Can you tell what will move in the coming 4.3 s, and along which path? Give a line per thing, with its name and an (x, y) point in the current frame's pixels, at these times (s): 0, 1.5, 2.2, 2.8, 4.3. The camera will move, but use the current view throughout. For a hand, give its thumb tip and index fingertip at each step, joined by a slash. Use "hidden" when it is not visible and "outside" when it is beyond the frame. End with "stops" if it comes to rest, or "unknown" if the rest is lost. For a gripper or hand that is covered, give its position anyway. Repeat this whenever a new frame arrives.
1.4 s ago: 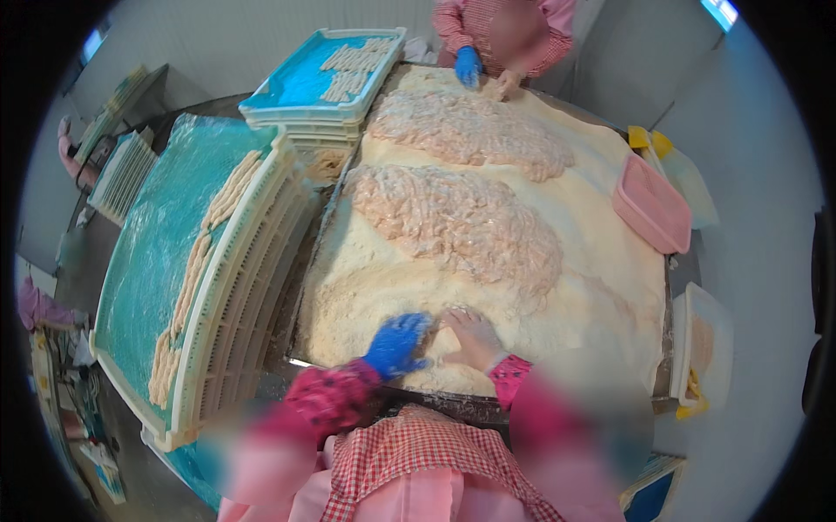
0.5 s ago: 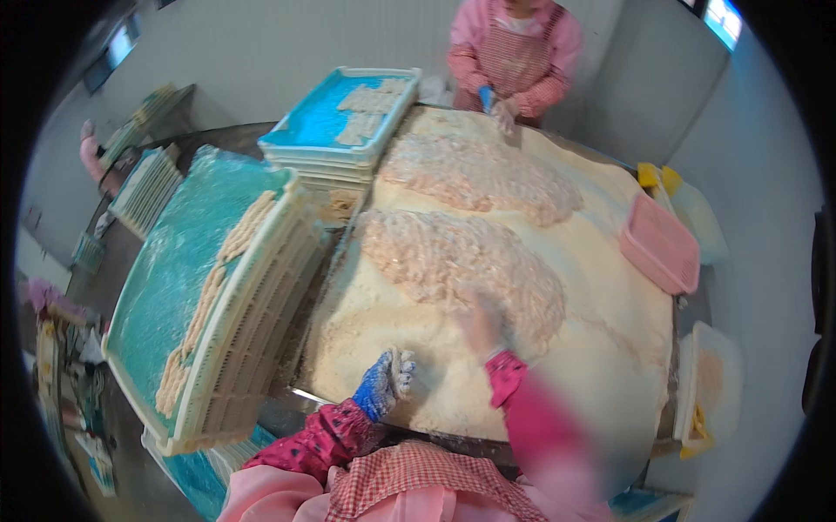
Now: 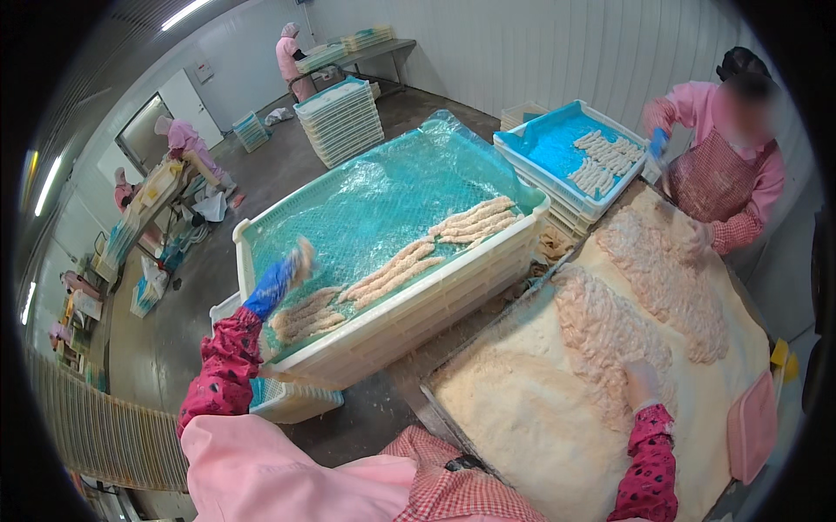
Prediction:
raw chicken strip: (304, 258) (322, 276) stops
raw chicken strip: hidden (633, 393) (575, 429) (567, 446) hidden
left hand: (298, 249)/(311, 248) (518, 411)/(535, 393) (549, 439)/(572, 422) (574, 442)/(586, 435) (442, 313)/(453, 278)
right hand: (630, 381)/(626, 377) (633, 397)/(641, 393) (569, 456)/(585, 439) (588, 442)/(606, 425) (577, 451)/(588, 437)

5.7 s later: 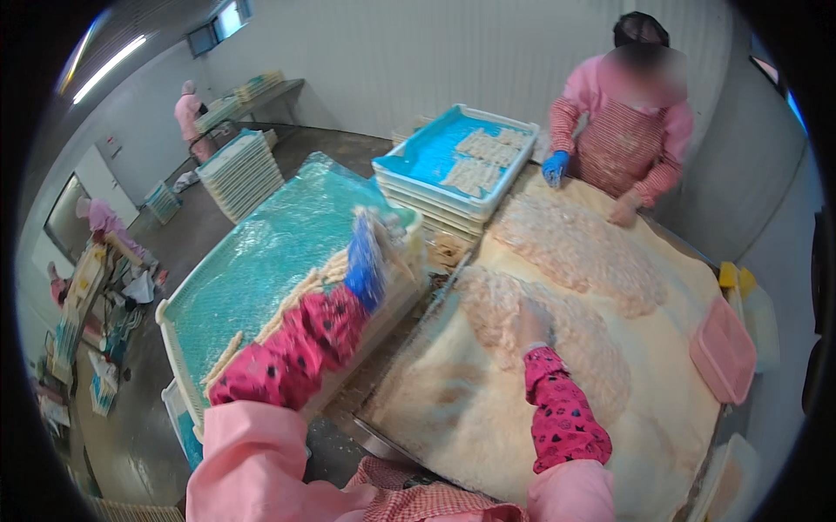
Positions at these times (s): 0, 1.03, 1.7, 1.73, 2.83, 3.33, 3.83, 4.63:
raw chicken strip: (380, 235) (345, 241) (345, 241) (345, 241) (345, 241) (345, 241) (345, 241) hidden
raw chicken strip: hidden (494, 403) (529, 444) (532, 449) (282, 290) hidden hidden hidden
raw chicken strip: hidden hidden hidden hidden hidden (496, 408) (525, 446) (461, 418)
left hand: (363, 218)/(382, 219) (467, 395)/(466, 384) (532, 439)/(534, 438) (533, 435)/(536, 441) (280, 260)/(295, 264) (281, 324)/(293, 298) (500, 453)/(511, 437) (450, 397)/(465, 399)
right hand: (514, 316)/(518, 305) (524, 448)/(540, 429) (553, 446)/(568, 431) (550, 444)/(566, 427) (522, 329)/(527, 320) (507, 416)/(505, 406) (536, 452)/(556, 436) (466, 405)/(483, 374)

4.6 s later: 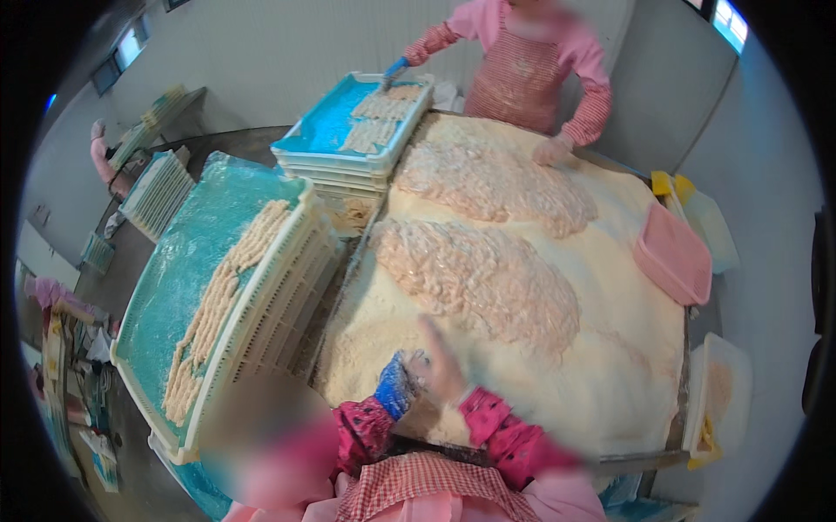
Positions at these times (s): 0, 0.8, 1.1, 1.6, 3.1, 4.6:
raw chicken strip: (415, 369) (236, 261) hidden hidden hidden hidden
raw chicken strip: hidden (482, 288) (464, 363) (472, 366) (253, 221) (254, 220)
raw chicken strip: hidden hidden hidden hidden (472, 324) (496, 385)
left hand: (400, 350)/(418, 351) (238, 216)/(245, 222) (329, 285)/(337, 259) (440, 373)/(450, 354) (240, 198)/(249, 191) (397, 359)/(395, 348)
right hand: (413, 353)/(423, 319) (479, 289)/(477, 276) (493, 390)/(490, 374) (508, 396)/(516, 374) (475, 342)/(471, 330) (517, 385)/(516, 371)

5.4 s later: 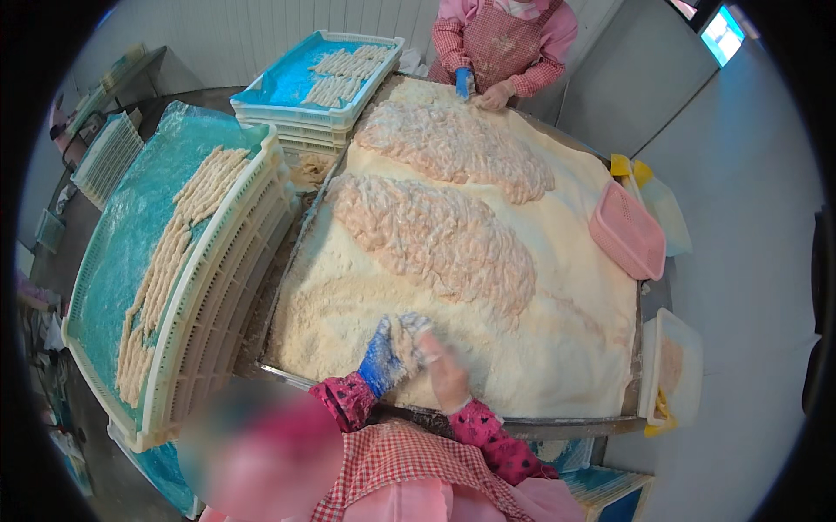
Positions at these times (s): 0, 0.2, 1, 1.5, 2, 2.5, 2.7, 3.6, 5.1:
raw chicken strip: (404, 345) (416, 348) (286, 304) (118, 355) (123, 338) (123, 338) (123, 338) hidden hidden
raw chicken strip: hidden hidden hidden (429, 242) (400, 351) (429, 335) (402, 352) (139, 270) hidden
left hand: (383, 322)/(411, 312) (384, 362)/(378, 326) (258, 278)/(284, 269) (105, 329)/(120, 321) (299, 371)/(292, 312) (418, 341)/(416, 326) (408, 331)/(417, 321) (130, 232)/(147, 234) (390, 322)/(401, 300)
right hand: (422, 355)/(419, 334) (399, 354)/(392, 325) (424, 248)/(422, 249) (432, 248)/(432, 240) (423, 357)/(421, 327) (444, 348)/(444, 322) (399, 347)/(406, 316) (424, 251)/(428, 241) (407, 336)/(418, 301)

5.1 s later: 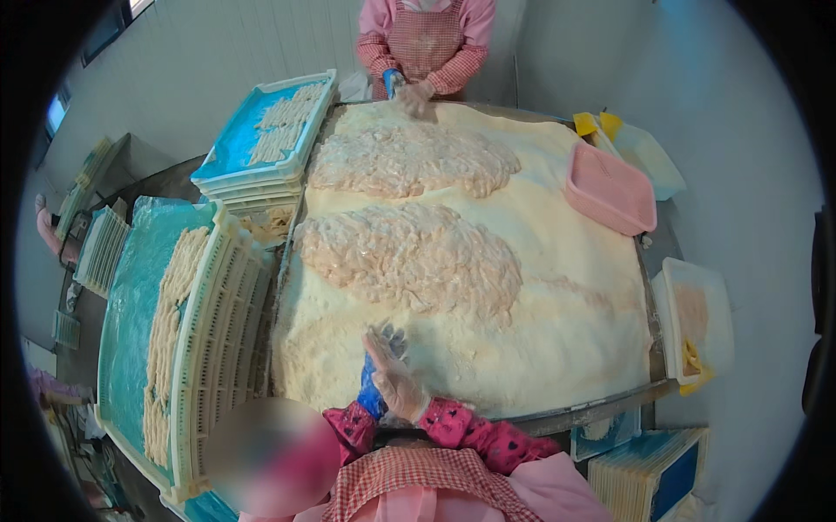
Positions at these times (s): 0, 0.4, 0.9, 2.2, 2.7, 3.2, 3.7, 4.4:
raw chicken strip: (387, 359) (284, 302) (174, 260) hidden hidden hidden hidden hidden
raw chicken strip: hidden hidden hidden (435, 349) (380, 366) (127, 334) (141, 392) hidden
raw chicken strip: hidden hidden hidden hidden hidden hidden (490, 267) (441, 356)
left hand: (370, 351)/(379, 327) (261, 283)/(290, 272) (158, 262)/(168, 266) (405, 360)/(405, 346) (366, 339)/(392, 336) (115, 314)/(130, 313) (119, 363)/(135, 347) (434, 371)/(429, 342)
right hand: (388, 360)/(392, 325) (467, 269)/(463, 265) (472, 272)/(470, 264) (458, 354)/(477, 336) (406, 306)/(419, 277) (469, 262)/(472, 252) (486, 269)/(489, 259) (451, 374)/(453, 345)

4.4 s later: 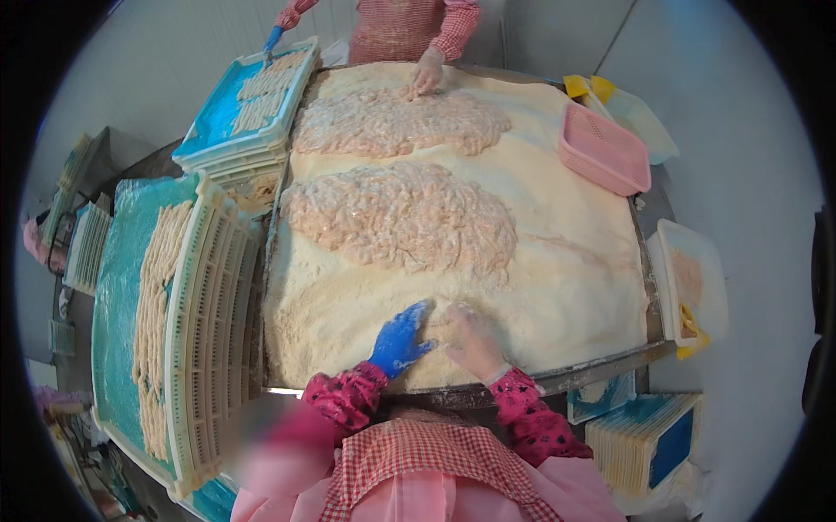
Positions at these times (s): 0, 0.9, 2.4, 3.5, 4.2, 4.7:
raw chicken strip: (440, 321) (425, 321) (141, 236) (148, 234) stops
raw chicken strip: hidden hidden (461, 256) (444, 322) (444, 323) (462, 315)
small chicken piece: hidden (347, 301) (347, 301) (367, 307) (389, 319) (377, 325)
left hand: (433, 336)/(427, 307) (415, 335)/(414, 310) (132, 204)/(143, 207) (371, 313)/(376, 304) (373, 311)/(386, 299) (353, 310)/(373, 299)
right hand: (450, 339)/(452, 309) (442, 336)/(440, 319) (469, 259)/(471, 247) (459, 331)/(452, 318) (443, 326)/(439, 308) (453, 315)/(451, 302)

